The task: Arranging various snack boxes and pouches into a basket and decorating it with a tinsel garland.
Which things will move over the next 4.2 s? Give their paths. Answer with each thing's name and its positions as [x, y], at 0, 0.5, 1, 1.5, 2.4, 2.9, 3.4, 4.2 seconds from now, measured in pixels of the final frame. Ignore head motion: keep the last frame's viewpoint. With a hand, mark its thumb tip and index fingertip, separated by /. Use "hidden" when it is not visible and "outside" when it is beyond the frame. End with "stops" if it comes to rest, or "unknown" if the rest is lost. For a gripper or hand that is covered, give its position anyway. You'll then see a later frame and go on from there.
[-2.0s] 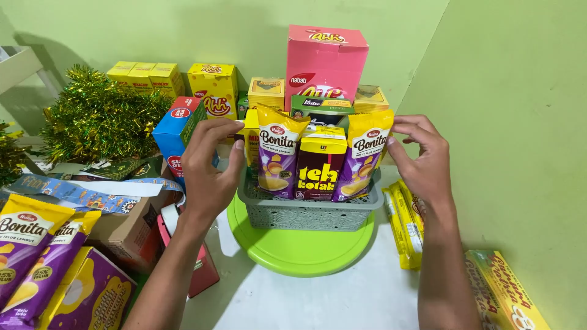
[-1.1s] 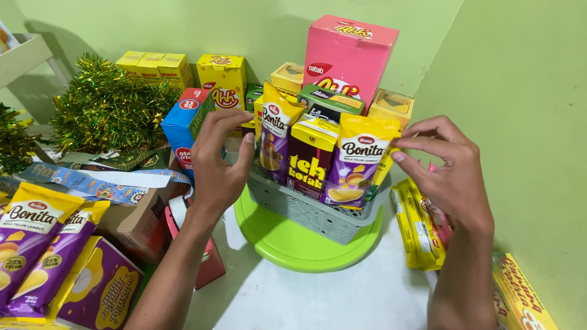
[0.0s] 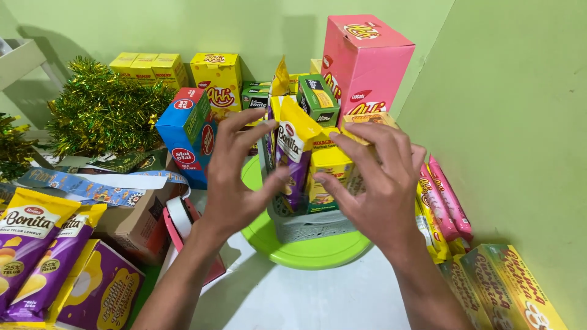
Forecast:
grey plastic basket filled with snacks: [314, 213] [311, 213] [307, 213] [313, 199] [297, 207] [303, 204] [302, 204] [308, 199]
round lime green turntable: [307, 244] [309, 242] [315, 243] [308, 232] [300, 240] [302, 238] [303, 237] [305, 230]
left hand: [286, 163]/[274, 123] [302, 179]/[280, 120] [258, 155]/[243, 103] [208, 117]/[201, 92] [244, 137]/[250, 113] [253, 142]/[251, 106] [235, 128]/[218, 86] [261, 140]/[252, 106]
right hand: [312, 172]/[335, 137] [421, 137]/[422, 117] [457, 113]/[447, 95] [440, 117]/[406, 104] [404, 133]/[380, 134] [402, 130]/[387, 131] [398, 131]/[397, 122] [361, 145]/[375, 113]

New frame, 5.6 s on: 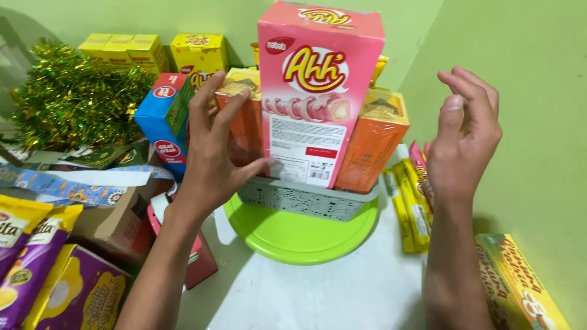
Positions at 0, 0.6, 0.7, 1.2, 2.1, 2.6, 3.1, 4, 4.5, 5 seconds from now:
grey plastic basket filled with snacks: [306, 194] [304, 196] [304, 196] [319, 202] [323, 207] [314, 196] [312, 200] [307, 199] [314, 196] [318, 199]
round lime green turntable: [303, 227] [303, 230] [302, 232] [316, 241] [330, 239] [310, 227] [307, 233] stops
left hand: [278, 158]/[249, 94] [269, 153]/[239, 89] [264, 150]/[239, 88] [318, 197]/[326, 174] [314, 190]/[322, 166] [279, 148]/[273, 121] [270, 139]/[262, 106] [234, 118]/[230, 91] [247, 122]/[245, 111] [255, 130]/[251, 122]
right hand: [457, 95]/[441, 76] [446, 91]/[437, 70] [446, 92]/[434, 72] [429, 98]/[393, 87] [388, 148]/[340, 133] [416, 126]/[400, 109] [373, 160]/[388, 98] [394, 132]/[405, 82] [399, 116]/[394, 96] [430, 98]/[420, 90]

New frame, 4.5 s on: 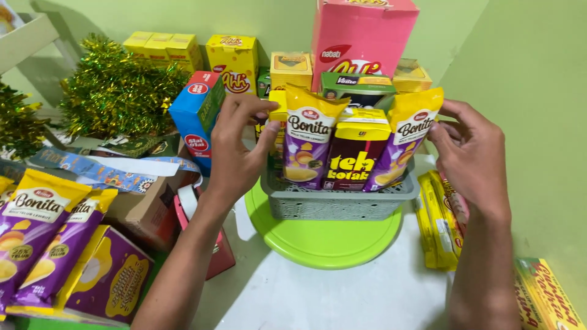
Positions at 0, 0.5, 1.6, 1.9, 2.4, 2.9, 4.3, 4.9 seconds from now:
left hand: [276, 119]/[275, 109] [283, 128]/[280, 120] [287, 135]/[278, 108] [282, 132]/[277, 111] [266, 118]/[268, 100] [270, 120]/[266, 96] [275, 124]/[275, 85] [263, 116]/[265, 98]
right hand: [431, 124]/[427, 102] [466, 106]/[455, 98] [471, 112]/[467, 96] [439, 124]/[446, 95] [433, 128]/[442, 96] [438, 127]/[442, 94] [430, 142]/[433, 111] [433, 141]/[438, 110]

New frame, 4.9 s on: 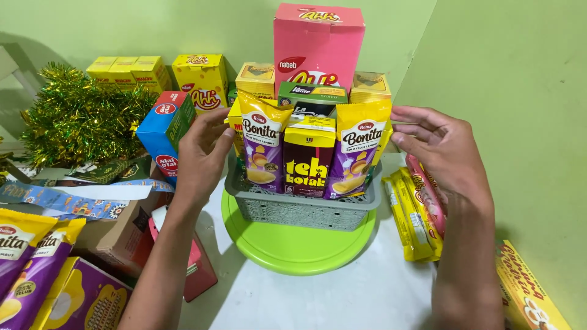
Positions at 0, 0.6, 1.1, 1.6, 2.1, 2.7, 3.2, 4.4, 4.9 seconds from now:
left hand: [230, 130]/[231, 112] [268, 159]/[228, 93] [279, 169]/[239, 96] [276, 164]/[240, 97] [276, 163]/[240, 98] [275, 163]/[241, 98] [293, 174]/[241, 102] [299, 170]/[248, 112] [295, 171]/[247, 110]
right hand: [391, 140]/[393, 111] [400, 129]/[425, 79] [305, 183]/[313, 116] [305, 178]/[310, 119] [303, 179]/[307, 121] [312, 179]/[307, 124] stops

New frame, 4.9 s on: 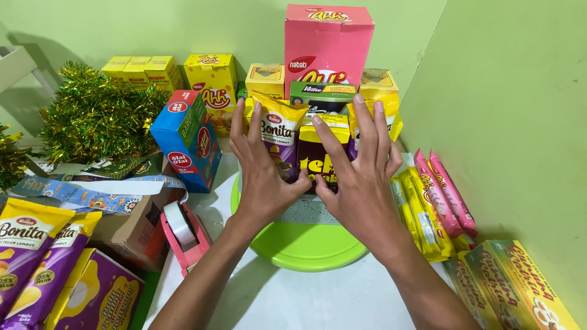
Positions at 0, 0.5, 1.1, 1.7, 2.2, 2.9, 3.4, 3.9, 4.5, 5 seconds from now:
left hand: [304, 169]/[259, 108] [302, 170]/[255, 106] [298, 169]/[254, 105] [304, 173]/[259, 106] [299, 171]/[254, 108] [306, 171]/[257, 110] [303, 171]/[254, 107] [292, 167]/[248, 102] [288, 172]/[248, 98] [296, 173]/[252, 99]
right hand: [319, 175]/[314, 122] [318, 178]/[314, 123] [320, 179]/[314, 123] [320, 179]/[313, 124] [320, 180]/[313, 124] [320, 182]/[312, 126] [324, 183]/[330, 120] [412, 129]/[453, 74] [402, 121]/[406, 89] [400, 125]/[405, 92]

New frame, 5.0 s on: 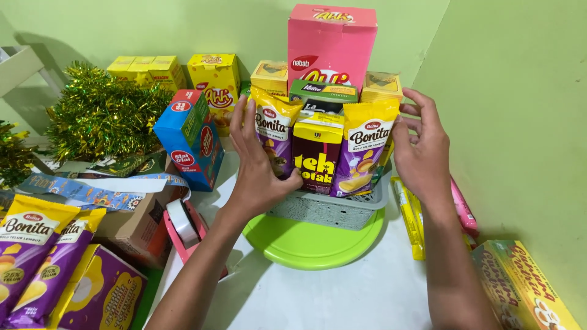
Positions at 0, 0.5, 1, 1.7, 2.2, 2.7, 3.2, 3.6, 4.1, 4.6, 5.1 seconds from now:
left hand: [296, 172]/[253, 97] [287, 151]/[253, 97] [294, 154]/[242, 91] [287, 156]/[237, 92] [277, 156]/[237, 96] [278, 154]/[236, 92] [276, 149]/[233, 87] [280, 152]/[237, 92] [263, 144]/[252, 102] [244, 134]/[246, 105] [244, 130]/[247, 103]
right hand: [400, 124]/[404, 90] [399, 124]/[409, 88] [395, 133]/[405, 92] [397, 128]/[401, 87] [400, 125]/[402, 84] [398, 124]/[398, 85] [398, 126]/[401, 88] [398, 128]/[401, 87] [401, 128]/[401, 89] [406, 132]/[403, 110] [407, 127]/[398, 107]

